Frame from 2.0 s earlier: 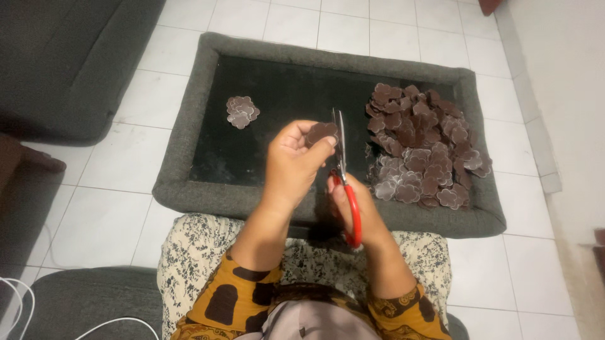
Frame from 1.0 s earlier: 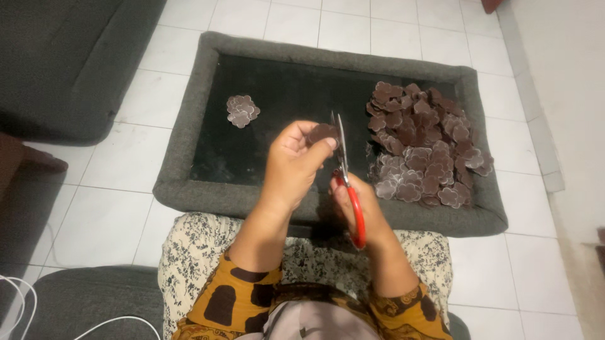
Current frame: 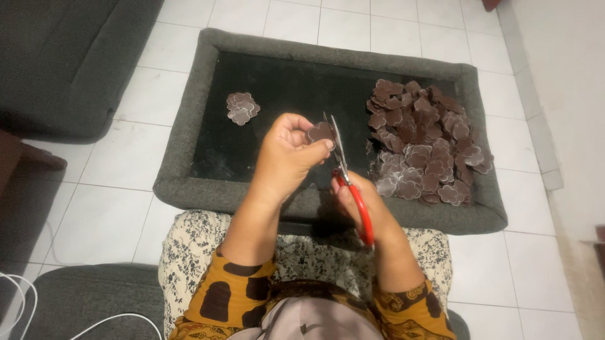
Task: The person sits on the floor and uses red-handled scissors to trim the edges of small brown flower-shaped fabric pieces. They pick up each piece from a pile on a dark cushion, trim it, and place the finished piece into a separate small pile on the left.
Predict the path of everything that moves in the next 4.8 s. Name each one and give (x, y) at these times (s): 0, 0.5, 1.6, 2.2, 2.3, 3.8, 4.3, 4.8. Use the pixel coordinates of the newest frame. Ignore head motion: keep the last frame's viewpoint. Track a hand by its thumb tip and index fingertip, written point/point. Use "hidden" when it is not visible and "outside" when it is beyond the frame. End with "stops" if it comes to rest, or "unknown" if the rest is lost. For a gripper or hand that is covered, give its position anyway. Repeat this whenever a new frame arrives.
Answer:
brown flower-shaped fabric piece: (320, 135) (320, 135) (327, 143) (337, 149) (338, 148) (326, 145) (320, 149) (318, 150)
left hand: (328, 142)/(313, 127) (326, 142)/(314, 128) (333, 147)/(331, 140) (339, 148)/(337, 148) (339, 150)/(336, 152) (332, 142)/(332, 141) (328, 146)/(328, 148) (327, 147)/(326, 150)

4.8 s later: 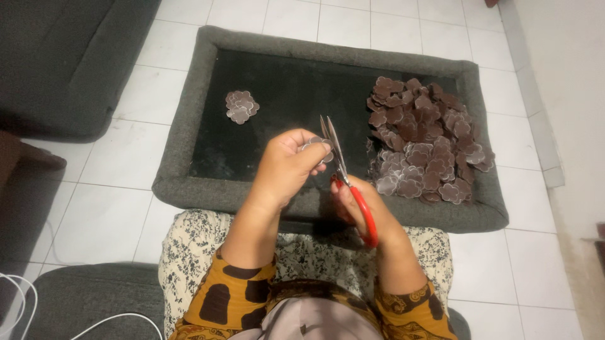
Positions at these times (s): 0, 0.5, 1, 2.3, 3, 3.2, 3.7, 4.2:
brown flower-shaped fabric piece: (318, 148) (317, 142) (312, 136) (318, 137) (323, 142) (326, 145) stops
left hand: (327, 146)/(326, 148) (326, 146)/(323, 140) (315, 140)/(318, 130) (321, 146)/(310, 127) (324, 149)/(320, 141) (328, 150)/(325, 147) (331, 156)/(330, 151) (332, 152)/(331, 150)
right hand: (343, 189)/(336, 198) (341, 189)/(333, 195) (335, 195)/(327, 198) (336, 197)/(332, 202) (341, 201)/(330, 199) stops

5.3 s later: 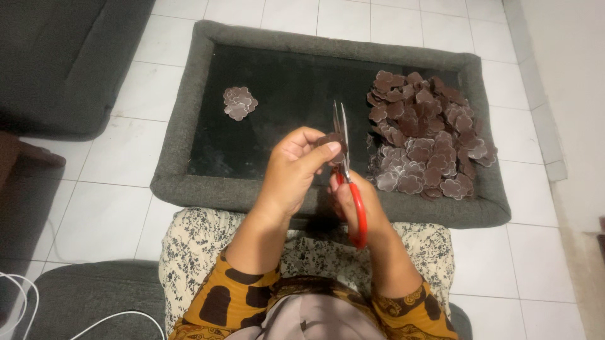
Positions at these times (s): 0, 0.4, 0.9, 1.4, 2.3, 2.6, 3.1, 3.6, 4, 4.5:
brown flower-shaped fabric piece: (332, 146) (319, 136) (313, 133) (320, 136) (322, 137) (318, 137) (321, 137) (319, 137) (324, 142) (324, 141)
left hand: (334, 145)/(331, 144) (322, 143)/(324, 135) (315, 139)/(317, 133) (325, 143)/(322, 139) (326, 143)/(324, 140) (323, 144)/(319, 132) (319, 142)/(308, 128) (317, 143)/(308, 131) (322, 148)/(313, 137) (322, 145)/(313, 135)
right hand: (344, 186)/(333, 192) (345, 187)/(331, 189) (334, 194)/(324, 193) (336, 195)/(321, 193) (338, 193)/(331, 196) (338, 196)/(334, 199) (336, 196)/(333, 200) (333, 196)/(331, 200) (338, 201)/(332, 202) (338, 198)/(332, 201)

